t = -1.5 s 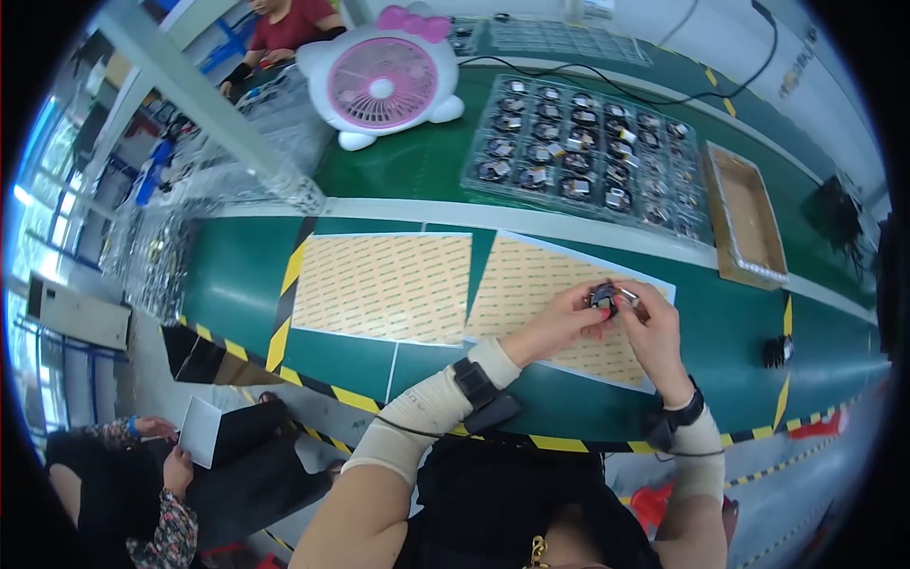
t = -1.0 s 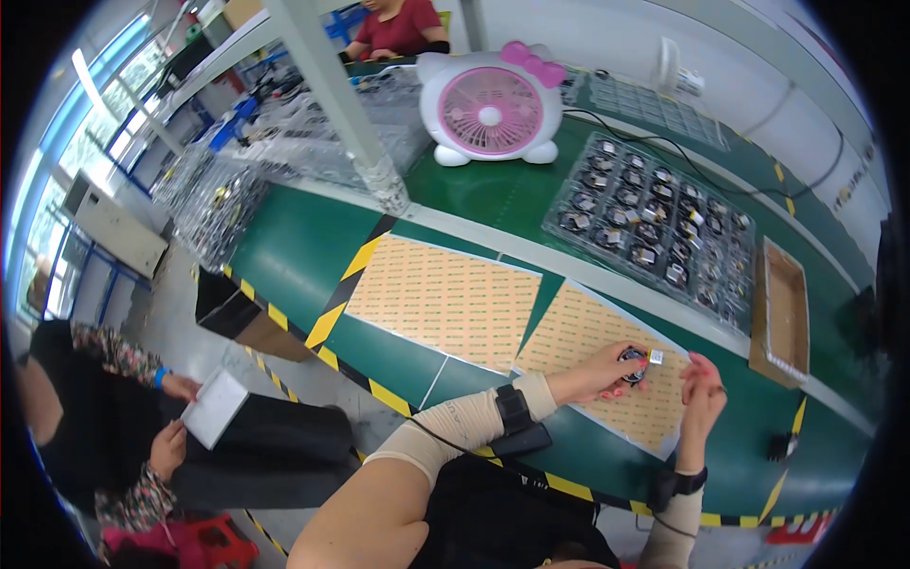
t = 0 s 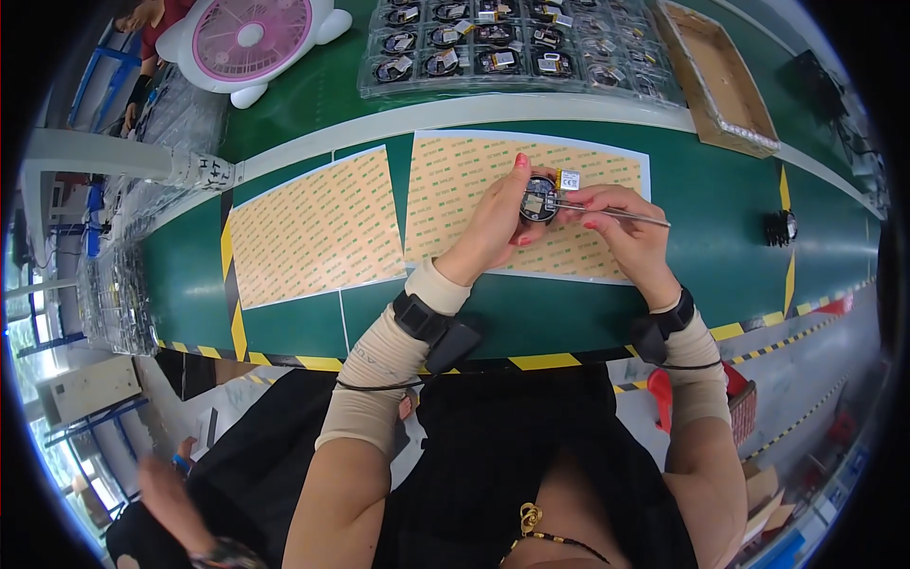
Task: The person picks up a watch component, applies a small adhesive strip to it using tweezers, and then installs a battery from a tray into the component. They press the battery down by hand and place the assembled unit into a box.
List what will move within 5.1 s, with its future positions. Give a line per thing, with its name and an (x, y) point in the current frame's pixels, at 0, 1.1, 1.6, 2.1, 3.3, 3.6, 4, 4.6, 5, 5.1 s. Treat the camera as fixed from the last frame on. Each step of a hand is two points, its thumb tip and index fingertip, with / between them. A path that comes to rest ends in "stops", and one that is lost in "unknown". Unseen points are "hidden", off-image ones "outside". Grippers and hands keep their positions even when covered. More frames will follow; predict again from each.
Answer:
round black watch component with battery: (539, 199) (536, 197) (542, 197) (540, 188) (544, 182) (556, 194) (559, 199) (561, 204) (547, 185) (549, 191)
metal tweezers: (614, 213) (761, 126) (688, 164) (570, 226) (595, 189) (602, 178) (599, 186) hidden hidden hidden
left hand: (517, 154)/(556, 179) (519, 153)/(556, 168) (542, 187)/(555, 171) (532, 173)/(535, 164) (540, 183)/(538, 161) (550, 197)/(556, 179) (537, 182)/(567, 182) (537, 190)/(561, 187) (527, 175)/(553, 169) (521, 175)/(546, 171)
right hand: (588, 216)/(587, 203) (745, 114)/(747, 105) (583, 197)/(570, 168) (575, 206)/(560, 176) (565, 193)/(557, 172) (566, 192)/(565, 179) (563, 209)/(571, 196) (561, 212)/(573, 201) (554, 199)/(570, 180) (558, 210)/(572, 191)

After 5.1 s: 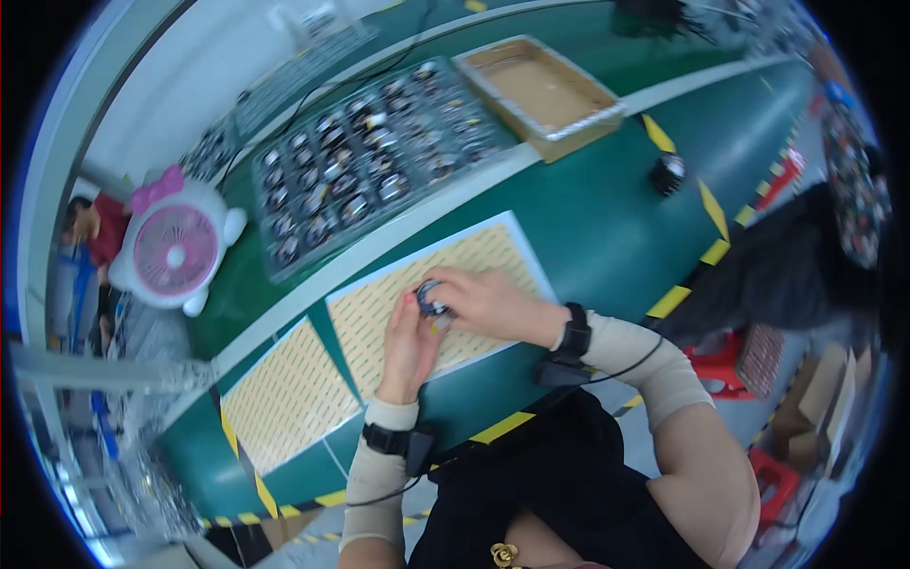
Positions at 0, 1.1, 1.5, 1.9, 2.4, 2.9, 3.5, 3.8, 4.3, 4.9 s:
round black watch component with battery: hidden (418, 71) (430, 74) (417, 112) (425, 291) (398, 297) (430, 311) (413, 303) stops
metal tweezers: hidden hidden hidden (423, 92) (450, 253) (510, 234) (497, 243) (490, 248) (469, 277) (469, 282)
left hand: (405, 297)/(427, 281) (439, 300)/(451, 282) (448, 304)/(460, 283) (433, 302)/(432, 269) (431, 306)/(446, 288) (394, 293)/(403, 275) (426, 297)/(440, 287) (397, 284)/(420, 283) (388, 280)/(431, 285) (381, 283)/(425, 283)
right hand: (443, 310)/(442, 292) (432, 82)/(434, 84) (427, 64)/(431, 65) (418, 109)/(421, 107) (438, 276)/(431, 265) (488, 204)/(470, 221) (459, 258)/(457, 260) (477, 236)/(467, 252) (453, 290)/(451, 284) (452, 292)/(445, 289)

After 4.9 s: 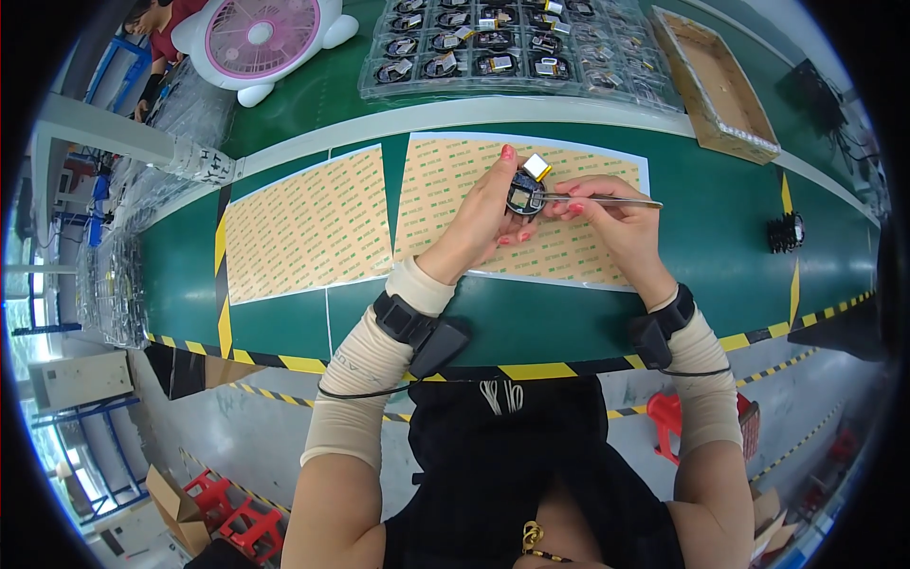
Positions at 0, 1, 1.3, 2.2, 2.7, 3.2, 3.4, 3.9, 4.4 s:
round black watch component with battery: (525, 193) (533, 200) (528, 203) (547, 219) (542, 197) (535, 190) (542, 179) (554, 190) (549, 174)
metal tweezers: (603, 201) (756, 147) (744, 142) hidden hidden (561, 245) (559, 248) (606, 181) (576, 211)
left hand: (504, 147)/(544, 176) (511, 153)/(550, 186) (511, 155)/(547, 185) (539, 188)/(565, 196) (529, 178)/(539, 172) (530, 179)/(531, 169) (537, 182)/(536, 167) (549, 195)/(551, 171) (544, 188)/(552, 152)
right hand: (579, 200)/(573, 192) (744, 128)/(744, 115) (725, 130)/(728, 112) (585, 192)/(561, 165) (579, 202)/(573, 179) (569, 209)/(556, 194) (560, 210)/(552, 196) (571, 191)/(570, 175) (573, 197)/(571, 170)

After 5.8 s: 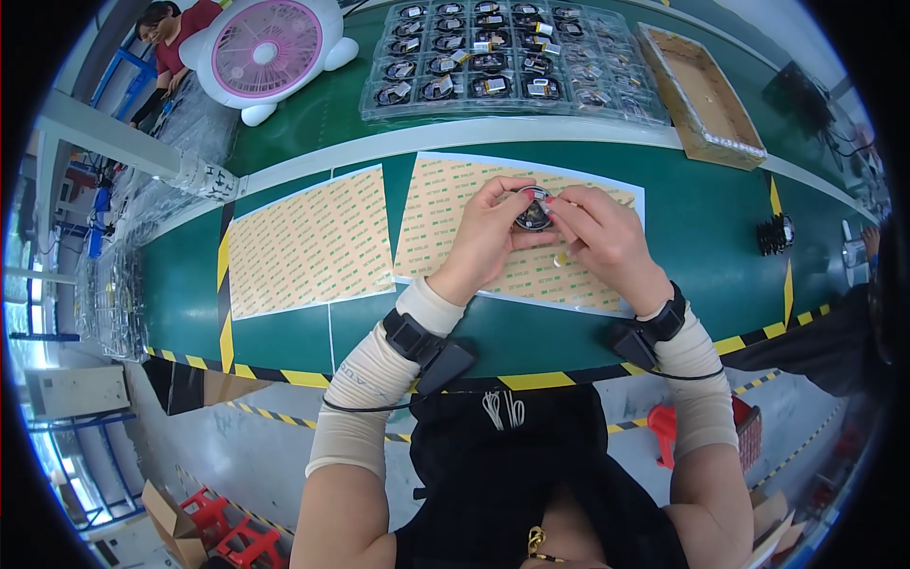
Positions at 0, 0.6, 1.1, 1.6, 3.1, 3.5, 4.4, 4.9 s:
round black watch component with battery: (533, 209) (528, 201) (531, 203) (540, 189) (536, 198) (530, 204) (535, 189) (562, 204)
metal tweezers: (566, 255) (559, 245) (581, 240) hidden (561, 226) (558, 262) (576, 233) hidden
left hand: (528, 198)/(534, 186) (523, 189)/(526, 179) (530, 189)/(530, 176) (534, 193)/(538, 173) (529, 185)/(544, 187) (528, 189)/(536, 184) (533, 195)/(539, 172) (551, 207)/(570, 188)
right hand: (562, 218)/(558, 204) (553, 210)/(549, 201) (551, 213)/(556, 200) (553, 207)/(558, 186) (567, 203)/(555, 187) (557, 223)/(551, 209) (560, 204)/(556, 186) (564, 217)/(568, 205)

